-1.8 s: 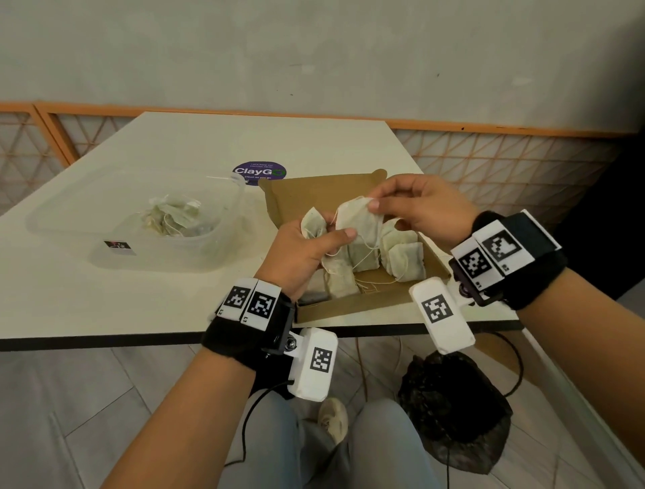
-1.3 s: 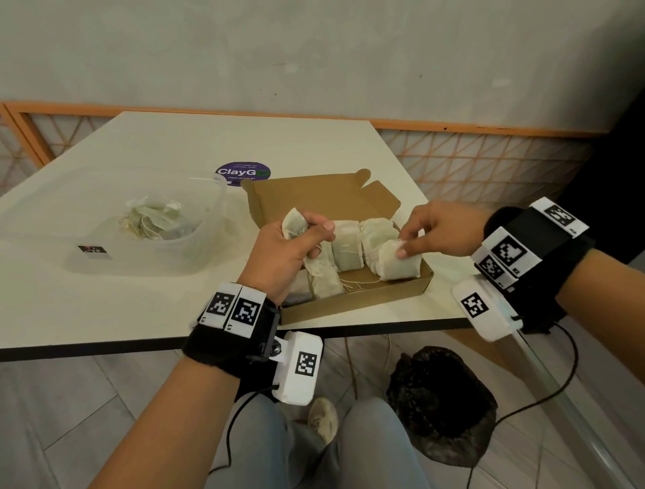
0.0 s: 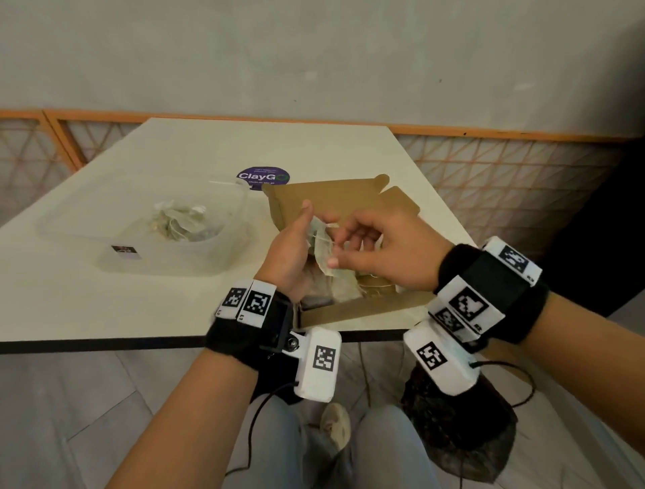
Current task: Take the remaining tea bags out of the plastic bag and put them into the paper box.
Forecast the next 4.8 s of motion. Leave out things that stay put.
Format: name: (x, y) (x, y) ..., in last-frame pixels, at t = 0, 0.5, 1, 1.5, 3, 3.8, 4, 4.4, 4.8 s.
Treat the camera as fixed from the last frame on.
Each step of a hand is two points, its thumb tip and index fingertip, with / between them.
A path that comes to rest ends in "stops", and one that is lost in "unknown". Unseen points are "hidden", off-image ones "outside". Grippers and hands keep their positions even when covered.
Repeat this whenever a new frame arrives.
white tea bag: (324, 254) (339, 236) (345, 285) (342, 276) stops
white tea bag: (316, 230) (302, 234) (292, 232) (298, 234) (413, 244) (405, 270) (404, 273) (421, 268) (413, 264)
left hand: (307, 200)/(340, 220) (297, 204)/(334, 213) (283, 203)/(318, 209) (292, 191)/(327, 215) (329, 220)/(329, 209) stops
right hand: (328, 261)/(338, 247) (353, 226)/(350, 231) (335, 274)/(325, 276) (297, 256)/(296, 229) (420, 246)/(412, 244) (396, 274)/(377, 264) (394, 276)/(379, 270) (415, 274)/(414, 263) (414, 255)/(410, 242)

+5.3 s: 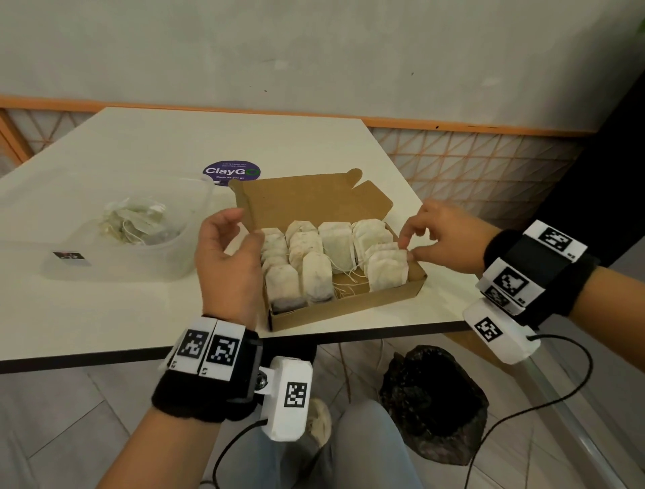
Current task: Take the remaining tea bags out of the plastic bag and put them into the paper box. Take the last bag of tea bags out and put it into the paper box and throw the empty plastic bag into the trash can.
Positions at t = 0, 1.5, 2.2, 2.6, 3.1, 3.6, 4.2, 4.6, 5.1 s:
brown cardboard box: (326, 250) (320, 254) (311, 252) (311, 252) (312, 252) (313, 252) (313, 251) (313, 252) (298, 246)
left hand: (261, 232)/(242, 213) (242, 255)/(244, 235) (243, 235)/(261, 249) (220, 206)/(255, 223) (246, 222)/(272, 242) (207, 204)/(242, 224) (239, 205)/(276, 231) (237, 223)/(254, 226) (217, 233)/(224, 225)
right hand: (403, 254)/(396, 246) (311, 320)/(298, 299) (384, 284)/(384, 244) (382, 282)/(382, 244) (383, 283)/(385, 244) (382, 283)/(381, 243) (381, 282)/(382, 243) (382, 283)/(384, 244) (366, 275)/(369, 238)

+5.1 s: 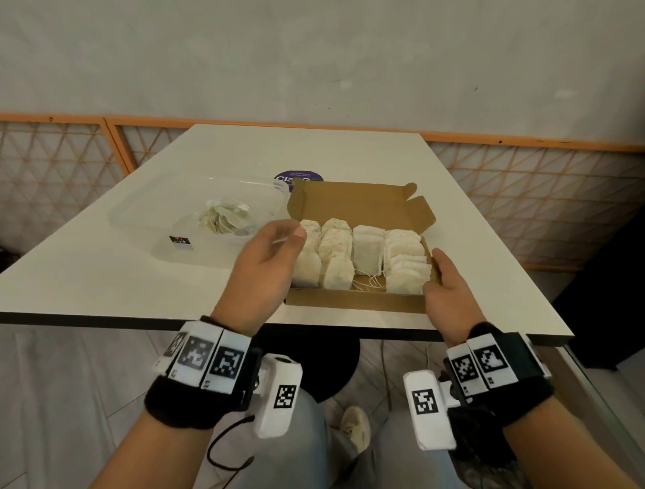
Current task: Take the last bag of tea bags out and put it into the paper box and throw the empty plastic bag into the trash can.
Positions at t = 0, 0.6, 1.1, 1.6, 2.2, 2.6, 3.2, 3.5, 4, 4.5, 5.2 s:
clear plastic bag: (229, 219) (229, 219) (233, 214) (215, 189) (209, 175) (204, 159) (199, 165) (203, 168) (195, 174) (187, 173) (209, 182)
bunch of tea bags: (225, 219) (225, 219) (238, 209) (229, 181) (237, 170) (247, 156) (250, 150) (243, 150) (239, 157) (229, 164) (247, 171)
left hand: (298, 228)/(303, 222) (209, 190)/(201, 196) (232, 210)/(226, 217) (208, 174)/(231, 183) (219, 174)/(231, 177) (222, 179)/(223, 174) (229, 177)/(227, 170) (210, 199)/(225, 164) (220, 188)/(221, 175) (208, 176)/(219, 178) (215, 179)/(225, 185)
right hand: (424, 278)/(429, 244) (227, 217)/(233, 214) (215, 217)/(233, 205) (218, 193)/(215, 160) (211, 180)/(216, 165) (235, 157)/(227, 138) (238, 162)/(235, 141) (219, 163)/(222, 146) (213, 173)/(219, 150) (207, 185)/(205, 153) (234, 192)/(233, 181)

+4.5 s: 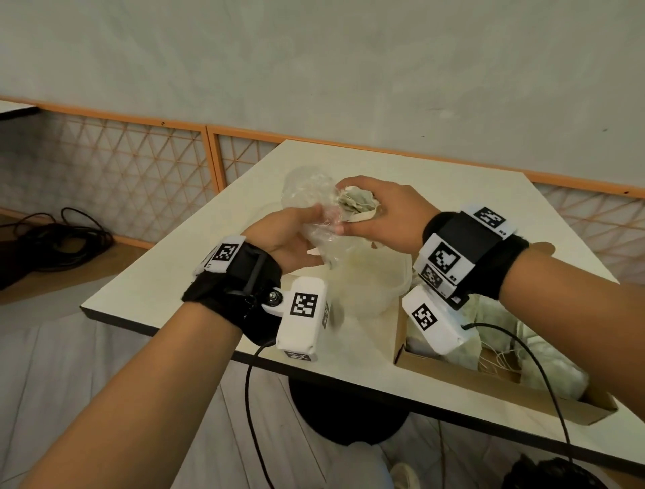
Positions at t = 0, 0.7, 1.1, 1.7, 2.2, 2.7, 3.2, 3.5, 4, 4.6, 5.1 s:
clear plastic bag: (314, 209) (330, 218) (331, 214) (340, 213) (335, 202) (343, 207) (340, 240) (322, 263) stops
bunch of tea bags: (357, 203) (367, 210) (378, 209) (387, 207) (407, 210) (390, 207) (425, 218) (520, 248) (589, 307) (518, 305) (506, 301)
left hand: (327, 211)/(338, 213) (330, 212)/(341, 220) (325, 236)/(339, 214) (327, 166)/(363, 190) (323, 196)/(339, 179) (318, 206)/(299, 211) (316, 240)/(310, 212) (324, 199)/(313, 181) (517, 244)/(539, 266) (509, 274)/(542, 288) (492, 264)/(525, 270)
right hand: (333, 224)/(333, 188) (350, 230)/(352, 218) (360, 219)/(364, 215) (355, 218)/(364, 227) (385, 204)/(375, 209) (365, 218)/(384, 226) (394, 220)/(403, 229) (477, 245)/(474, 249) (532, 299)/(520, 288) (487, 320)/(499, 268) (525, 307)/(544, 284)

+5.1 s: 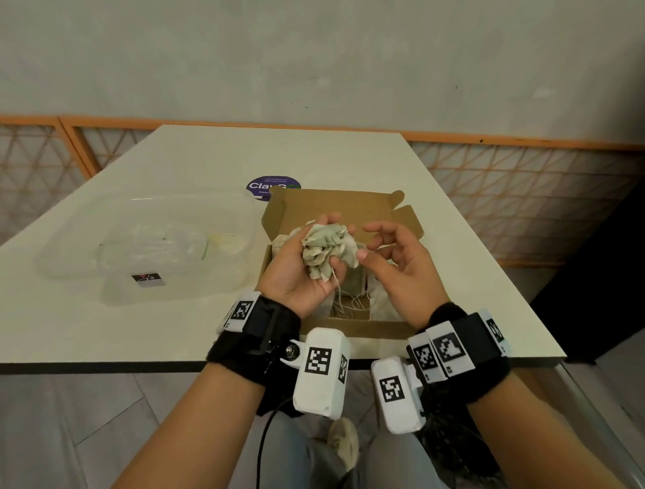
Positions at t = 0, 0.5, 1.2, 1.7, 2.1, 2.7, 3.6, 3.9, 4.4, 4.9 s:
bunch of tea bags: (326, 249) (313, 246) (325, 256) (318, 265) (302, 274) (287, 263) (291, 260) (293, 263) stops
white tea bag: hidden hidden (378, 223) (363, 241) (356, 241) (349, 284) (341, 287) stops
white tea bag: hidden hidden hidden hidden hidden hidden hidden (302, 239) (313, 236) (331, 229)
left hand: (322, 218)/(343, 217) (310, 217)/(328, 212) (329, 229)/(351, 221) (338, 241)/(357, 235) (321, 253)/(340, 249) (293, 235)/(313, 227) (292, 227)/(309, 231) (294, 220)/(320, 225) (306, 229)/(314, 234) (310, 223)/(320, 231)
right hand: (356, 252)/(364, 227) (361, 248)/(364, 246) (390, 230)/(392, 230) (358, 213)/(362, 236) (359, 240)/(364, 237) (352, 275)/(353, 269) (340, 262)/(330, 251) (302, 238)/(301, 230) (325, 233)/(320, 222) (326, 221)/(339, 224)

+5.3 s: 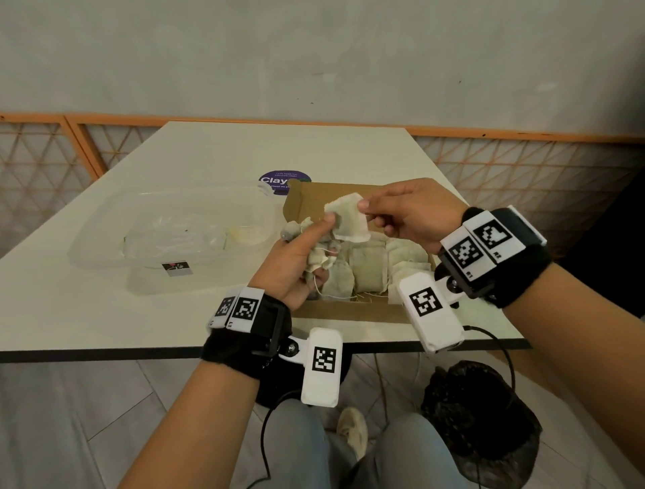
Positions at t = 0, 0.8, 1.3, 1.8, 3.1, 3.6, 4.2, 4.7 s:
white tea bag: (348, 218) (395, 265) (408, 284) (409, 287) (409, 287) hidden hidden hidden
white tea bag: hidden hidden hidden hidden (396, 229) (409, 286) (409, 291) (404, 289)
left hand: (335, 215)/(340, 223) (332, 217)/(338, 225) (320, 206)/(335, 222) (314, 213)/(337, 230) (342, 233)/(342, 236) (337, 224)/(342, 232) (291, 203)/(337, 228) (325, 211)/(342, 226)
right hand: (355, 208)/(358, 209) (394, 255)/(380, 248) (405, 266)/(391, 259) (335, 244)/(335, 227) (391, 221)/(397, 220) (401, 284)/(397, 270) (395, 280)/(394, 274) (351, 218)/(353, 221)

